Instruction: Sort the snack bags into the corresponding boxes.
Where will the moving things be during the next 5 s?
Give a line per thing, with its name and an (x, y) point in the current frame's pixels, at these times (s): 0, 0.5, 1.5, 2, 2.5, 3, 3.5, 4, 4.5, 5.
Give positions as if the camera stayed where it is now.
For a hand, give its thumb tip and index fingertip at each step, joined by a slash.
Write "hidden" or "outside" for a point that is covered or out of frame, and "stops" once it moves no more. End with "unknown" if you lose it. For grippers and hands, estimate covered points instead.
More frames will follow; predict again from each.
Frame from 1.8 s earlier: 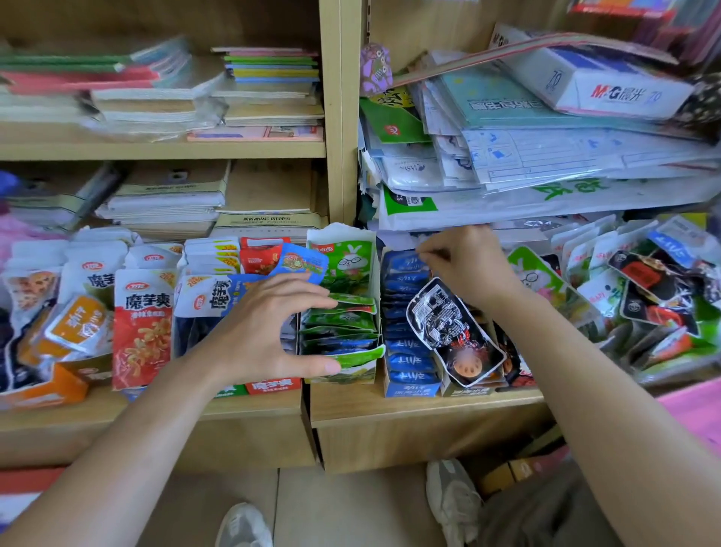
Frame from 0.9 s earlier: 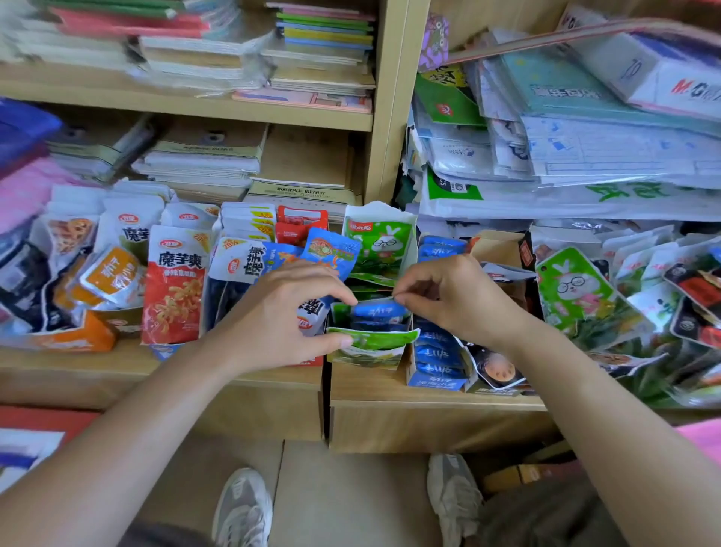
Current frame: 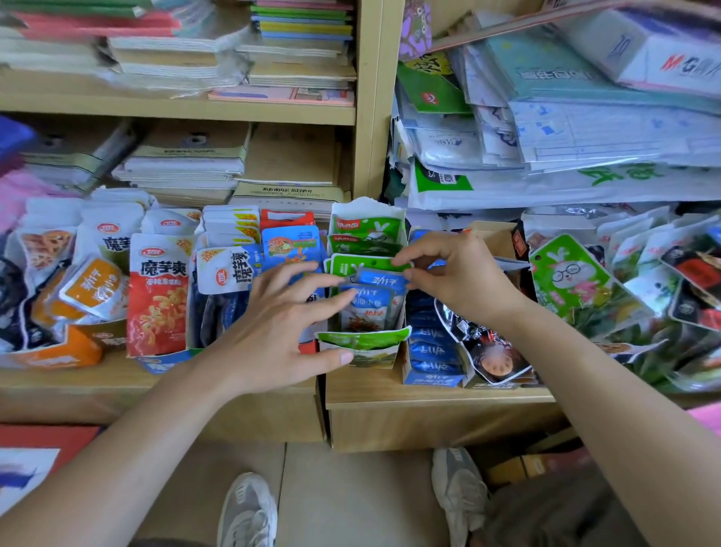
small blue fish snack packets: (375, 300) (372, 308) (454, 246) (434, 258) (431, 251) (435, 268) (435, 268) hidden hidden hidden
green rabbit snack packet: (364, 339) (364, 339) (362, 311) (360, 301) (363, 305) (362, 309) (362, 333) (443, 229) (472, 206) (409, 246)
left hand: (349, 350)/(355, 290) (352, 349)/(366, 286) (356, 307)/(337, 281) (357, 288)/(335, 254) (350, 283)/(342, 256) (347, 285)/(332, 274) (338, 343)/(330, 324) (346, 287)/(336, 284) (348, 239)/(332, 225) (335, 249)/(329, 237)
right hand: (408, 270)/(396, 262) (385, 295)/(391, 286) (492, 226)/(488, 221) (451, 252)/(445, 241) (457, 251)/(440, 242) (404, 284)/(404, 246) (396, 324)/(395, 319) (491, 221)/(494, 222) (518, 214)/(520, 213) (457, 235)/(456, 230)

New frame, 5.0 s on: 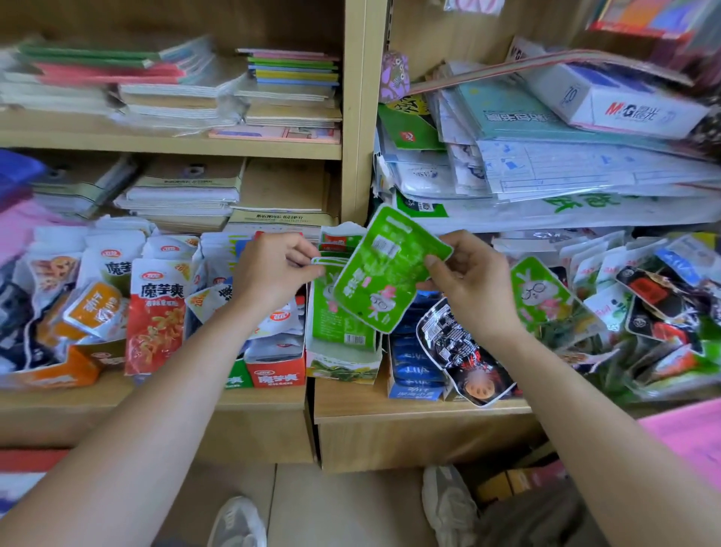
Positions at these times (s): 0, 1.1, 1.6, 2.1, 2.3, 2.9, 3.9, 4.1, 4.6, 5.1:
blue konjac snack packet: (261, 253) (261, 253) (213, 304) (317, 246) (332, 257) (369, 269) (83, 351) (16, 401) outside outside
blue konjac snack packet: (214, 300) hidden (209, 294) (238, 276) (254, 277) (227, 252) outside (19, 341) (53, 347) (43, 380)
left hand: (323, 271)/(317, 261) (227, 326)/(237, 289) (223, 296)/(226, 283) (212, 264)/(214, 255) (223, 267)/(218, 247) (204, 257)/(173, 218) outside outside (34, 337)/(26, 311) (79, 369)/(63, 333)
right hand: (431, 258)/(429, 253) (323, 320)/(296, 291) (288, 301)/(286, 297) (365, 238)/(370, 252) (377, 232)/(374, 249) (394, 281)/(402, 261) (237, 275)/(239, 276) (205, 297)/(209, 302) (152, 312)/(154, 310) (120, 319)/(131, 289)

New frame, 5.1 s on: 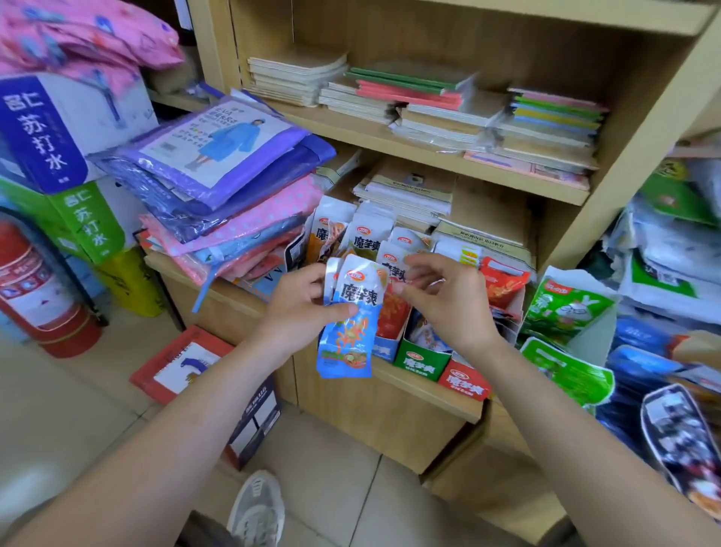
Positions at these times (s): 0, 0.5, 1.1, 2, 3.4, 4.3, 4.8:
blue konjac snack packet: (353, 316) (308, 274) (320, 276) (320, 272) (318, 272) (338, 358) (322, 357)
blue konjac snack packet: (331, 310) (284, 265) (297, 260) (298, 256) (296, 254) (317, 365) (302, 361)
red konjac snack packet: (394, 295) (390, 295) (389, 307) (389, 309) (385, 319) (387, 313) (387, 311)
left hand: (352, 312)/(348, 281) (307, 269)/(297, 242) (320, 272)/(313, 242) (321, 264)/(313, 239) (319, 264)/(312, 241) (335, 347)/(326, 326) (321, 343)/(314, 321)
right hand: (394, 286)/(404, 266) (387, 281)/(389, 244) (402, 282)/(406, 268) (393, 289)/(387, 280) (414, 306)/(410, 293) (391, 289)/(393, 272) (392, 283)/(396, 280)

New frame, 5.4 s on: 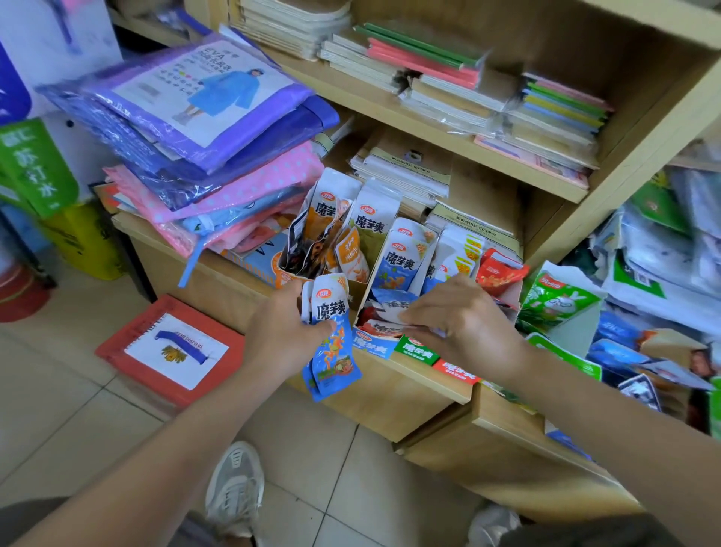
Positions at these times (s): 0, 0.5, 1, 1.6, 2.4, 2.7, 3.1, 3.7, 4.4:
blue konjac snack packet: (333, 334) (335, 320) (340, 324) (346, 321) (346, 322) (363, 315) (377, 314) (375, 300) (335, 272)
blue konjac snack packet: (311, 338) (313, 328) (316, 331) (324, 329) (323, 324) (339, 316) (355, 313) (350, 300) (310, 276)
red konjac snack packet: (385, 325) (387, 306) (385, 307) (385, 295) (411, 310) (530, 255) (556, 259) (493, 291) hidden
left hand: (331, 324)/(322, 301) (339, 311)/(320, 293) (339, 315)/(321, 296) (345, 312)/(327, 297) (347, 313)/(328, 298) (361, 308)/(349, 290) (376, 303)/(362, 284) (372, 289)/(359, 270) (334, 263)/(318, 243)
right hand: (406, 328)/(403, 317) (407, 329)/(399, 303) (398, 299)/(409, 276) (380, 293)/(388, 251) (433, 318)/(424, 305) (546, 257)/(561, 266) (582, 257)/(587, 252) (505, 292)/(498, 281) (393, 293)/(393, 254)

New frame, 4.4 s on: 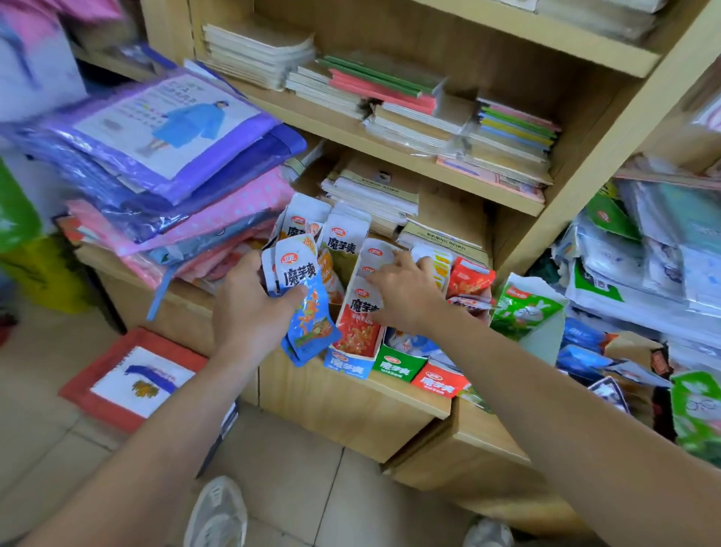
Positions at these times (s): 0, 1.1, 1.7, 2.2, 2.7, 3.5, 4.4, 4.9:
blue konjac snack packet: (305, 297) (298, 290) (320, 286) (366, 289) (365, 312) hidden hidden hidden
blue konjac snack packet: (281, 302) (272, 295) (291, 291) (343, 275) (354, 309) hidden hidden hidden
bunch of red konjac snack packets: (360, 319) (361, 318) (427, 267) (498, 261) (520, 271) (509, 286) (507, 271) (491, 263)
blue konjac snack packet: hidden hidden hidden hidden hidden (479, 277) (418, 248) (381, 289)
left hand: (305, 287)/(287, 269) (294, 280)/(275, 262) (319, 282)/(305, 259) (357, 288)/(361, 257) (370, 312)/(373, 277) (472, 289)/(470, 244) (385, 246)/(385, 237) (353, 260)/(366, 250)
right hand: (367, 313)/(365, 274) (353, 309)/(359, 282) (450, 266)/(456, 260) (519, 271)/(535, 277) (539, 276)/(553, 278) (536, 286)/(543, 277) (531, 274)/(545, 266) (513, 264)/(522, 260)

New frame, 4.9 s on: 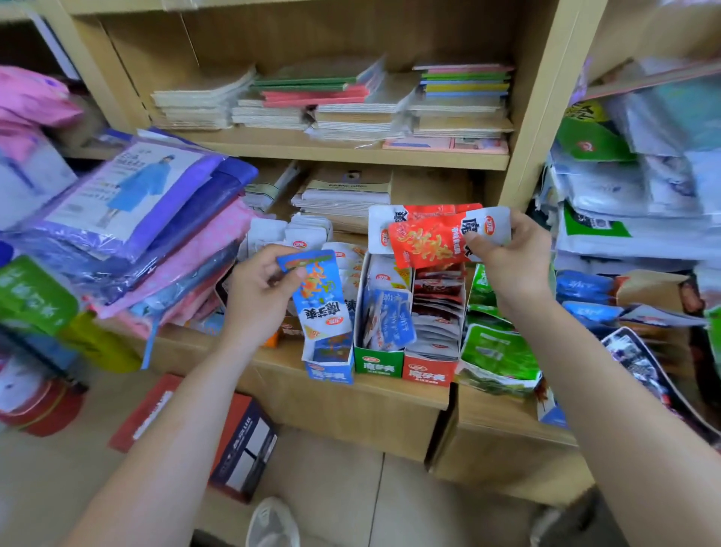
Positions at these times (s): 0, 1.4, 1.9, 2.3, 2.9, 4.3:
bunch of red konjac snack packets: (444, 236) (474, 233) (474, 235) (456, 248) (443, 261) hidden
blue konjac snack packet: (318, 294) (345, 302) (346, 293) (346, 293) (346, 293) hidden
small blue fish snack packet: (389, 319) (389, 319) (389, 319) (389, 319) (389, 319) (357, 299)
left hand: (299, 270)/(303, 259) (360, 318)/(357, 279) (448, 269)/(437, 220) (434, 253)/(436, 235) (420, 263)/(424, 251) (320, 288)/(327, 284)
right hand: (467, 231)/(473, 224) (500, 218)/(486, 197) (498, 217)/(483, 198) (473, 237)/(459, 218) (462, 253)/(458, 251) (414, 309)/(406, 282)

